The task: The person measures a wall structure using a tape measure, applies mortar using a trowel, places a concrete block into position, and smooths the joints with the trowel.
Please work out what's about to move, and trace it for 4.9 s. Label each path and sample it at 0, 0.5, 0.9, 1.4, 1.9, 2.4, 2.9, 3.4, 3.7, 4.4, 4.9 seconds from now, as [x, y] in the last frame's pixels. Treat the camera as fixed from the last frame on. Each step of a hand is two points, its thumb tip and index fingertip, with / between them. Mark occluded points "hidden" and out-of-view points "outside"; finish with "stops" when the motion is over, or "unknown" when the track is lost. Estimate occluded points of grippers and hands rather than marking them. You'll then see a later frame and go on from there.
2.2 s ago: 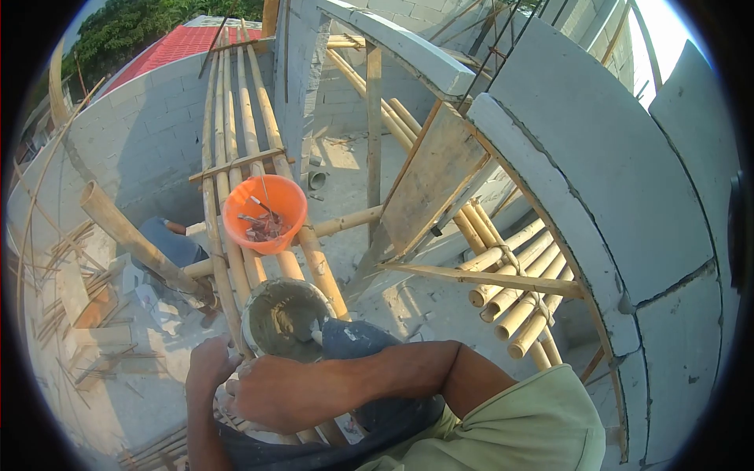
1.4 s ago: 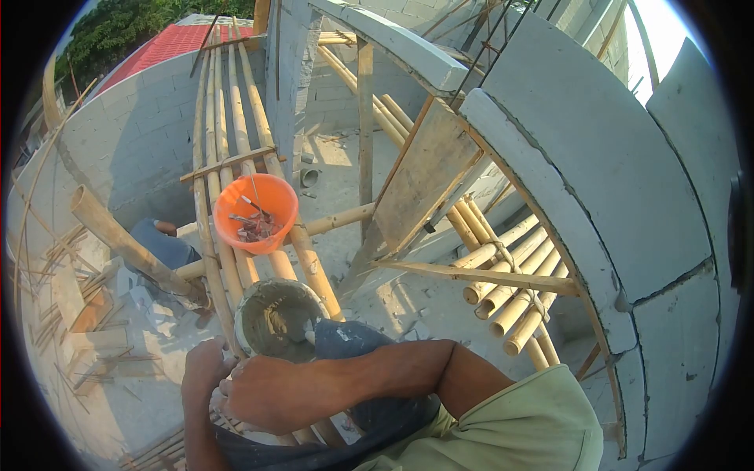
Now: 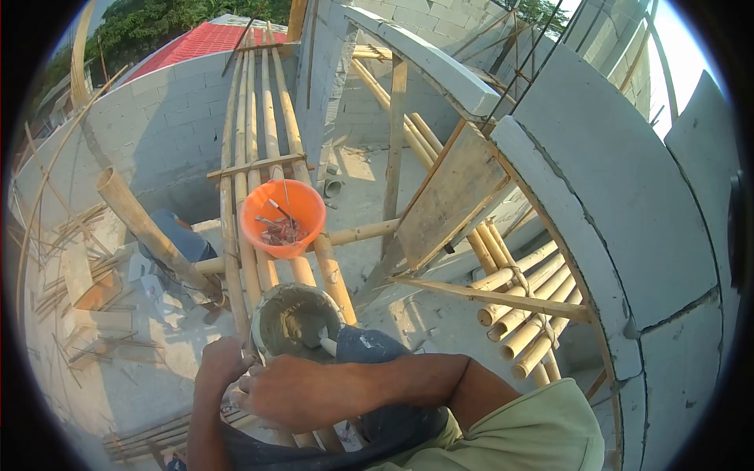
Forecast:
left hand: [252, 357]/[240, 348] [251, 358]/[239, 350] [249, 356]/[243, 349] [246, 357]/[244, 354] [246, 356]/[245, 353] [254, 360]/[244, 349] [250, 357]/[246, 354] [252, 359]/[249, 357] [252, 364]/[248, 365] [258, 378]/[246, 366] [268, 384]/[254, 371]
right hand: [269, 406]/[249, 392] [274, 418]/[252, 401] [262, 428]/[234, 401] [258, 424]/[232, 398] [259, 422]/[234, 394] [262, 416]/[241, 392] [260, 426]/[234, 401] [268, 439]/[233, 416] [298, 465]/[266, 458] outside outside

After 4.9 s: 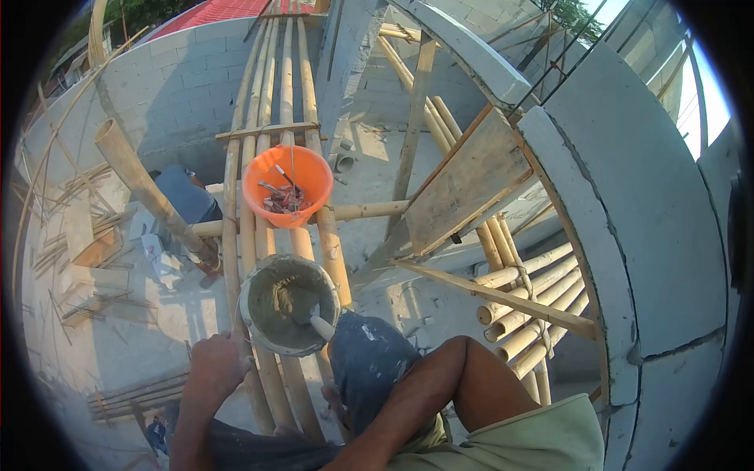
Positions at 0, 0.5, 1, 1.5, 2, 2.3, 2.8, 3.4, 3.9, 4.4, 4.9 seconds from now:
mortar trowel with pale handle: [315, 318] [315, 318] [315, 318] [315, 318] [315, 318] [315, 318] [315, 318] [315, 318] [305, 293] [298, 312] [314, 328]
white concrete block: hidden hidden hidden hidden [133, 299] [133, 299] [131, 319] [124, 313] [186, 355] [206, 370] [204, 373]
left hand: [248, 360]/[235, 345] [244, 361]/[234, 348] [245, 364]/[237, 349] [232, 354]/[229, 352] [207, 344]/[195, 335] [156, 316]/[147, 309] [176, 333]/[152, 294] [139, 331]/[116, 310] [196, 353]/[176, 331] [224, 364]/[201, 343] [222, 367]/[192, 340]
right hand: outside outside outside outside outside outside [246, 469]/[219, 457] [294, 290]/[305, 292] [310, 297]/[311, 291] [315, 320]/[317, 313] [330, 331]/[334, 334]

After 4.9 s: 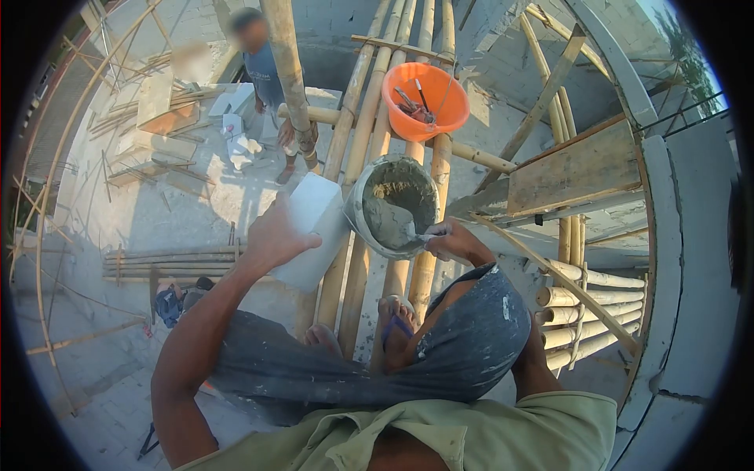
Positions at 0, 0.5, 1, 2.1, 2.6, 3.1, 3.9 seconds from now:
mortar trowel with pale handle: [413, 235] [438, 232] [704, 193] hidden hidden hidden hidden
white concrete block: [312, 230] [330, 243] [318, 244] [315, 204] stops
left hand: [314, 237]/[288, 201] [318, 242]/[294, 208] [307, 240]/[288, 200] [305, 207]/[296, 174] stops
right hand: [428, 244]/[430, 248] [449, 244]/[450, 251] [695, 226]/[685, 217] unknown

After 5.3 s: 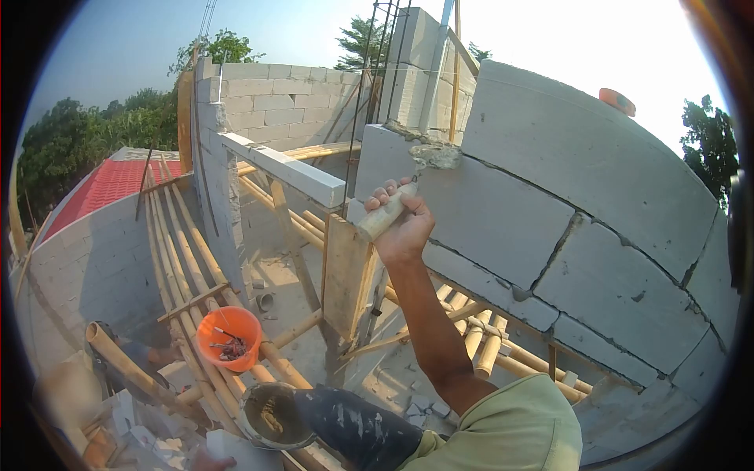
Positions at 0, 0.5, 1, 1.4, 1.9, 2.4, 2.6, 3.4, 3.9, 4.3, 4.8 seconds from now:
mortar trowel with pale handle: [417, 174] [358, 150] [276, 312] [266, 393] [278, 408] [289, 420] [292, 421] [383, 188] [444, 53] [435, 35] [484, 7]
white concrete block: [242, 453] [248, 463] [244, 468] [248, 466] [251, 465] [249, 463] [245, 460] outside hidden outside outside
left hand: [232, 460]/[210, 446] [235, 464]/[209, 451] [240, 467]/[213, 456] [244, 466]/[218, 459] [249, 468]/[223, 461] [250, 462]/[224, 458] [249, 462]/[223, 457] outside/[169, 467] unknown
right hand: [405, 195]/[406, 181] [346, 159]/[347, 149] [297, 310]/[290, 308] [284, 396]/[278, 391] [296, 412]/[294, 410] [302, 417]/[301, 413] [309, 420]/[305, 417] [386, 229]/[392, 238] [445, 77]/[449, 87] [438, 58]/[439, 68] [513, 5]/[513, 25]

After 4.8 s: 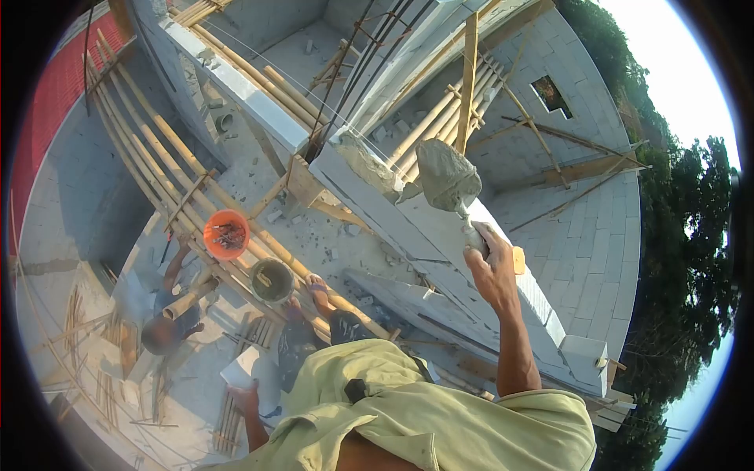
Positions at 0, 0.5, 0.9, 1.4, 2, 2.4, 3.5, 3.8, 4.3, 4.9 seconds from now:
mortar trowel with pale handle: [462, 210] [479, 188] [471, 155] [491, 182] [309, 292] [278, 292] stops
white concrete block: [252, 374] [259, 366] [262, 370] [265, 373] [253, 373] [258, 379] [301, 327] [418, 184] [435, 114] [391, 131]
left hand: [255, 378]/[230, 379] [264, 368]/[241, 369] [268, 375]/[244, 375] [271, 376]/[249, 377] [268, 385]/[242, 390] [275, 397]/[246, 403] [259, 360]/[242, 293] [231, 324]/[212, 304] [280, 396]/[276, 394] [288, 397]/[285, 394]
right hand: [472, 248]/[471, 231] [506, 211]/[497, 196] [506, 169]/[495, 161] [526, 203]/[515, 188] [311, 301]/[314, 299] [280, 292]/[280, 300] [350, 337]/[323, 278] [477, 232]/[490, 150] [467, 133]/[482, 88] [412, 137]/[427, 101]

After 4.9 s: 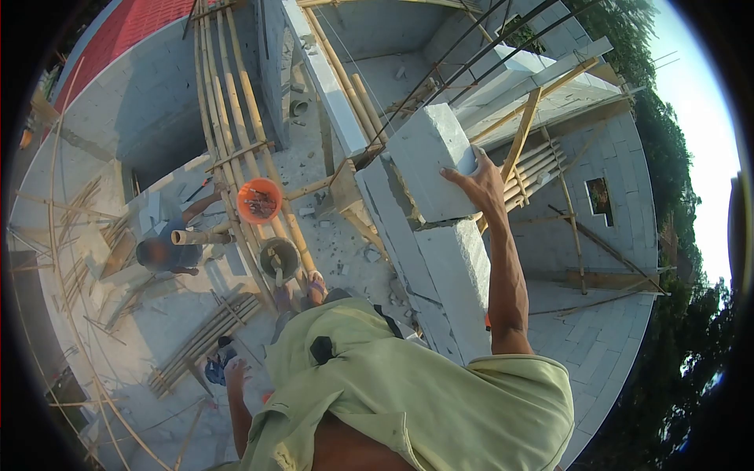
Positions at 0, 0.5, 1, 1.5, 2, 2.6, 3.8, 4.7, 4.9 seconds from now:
left hand: [243, 357]/[242, 354] [247, 360]/[248, 359] [249, 347]/[248, 344] [254, 335]/[254, 333] [344, 226]/[336, 210] [438, 160]/[416, 158] [431, 161]/[416, 160] [433, 159]/[418, 159] [436, 157]/[421, 157]
right hand: [446, 172]/[471, 150] [431, 180]/[460, 157] [427, 182]/[460, 157] [428, 183]/[458, 159] [434, 177]/[458, 158] [434, 179]/[459, 159] [449, 102]/[446, 125] [459, 95]/[455, 118] [448, 104]/[446, 126]

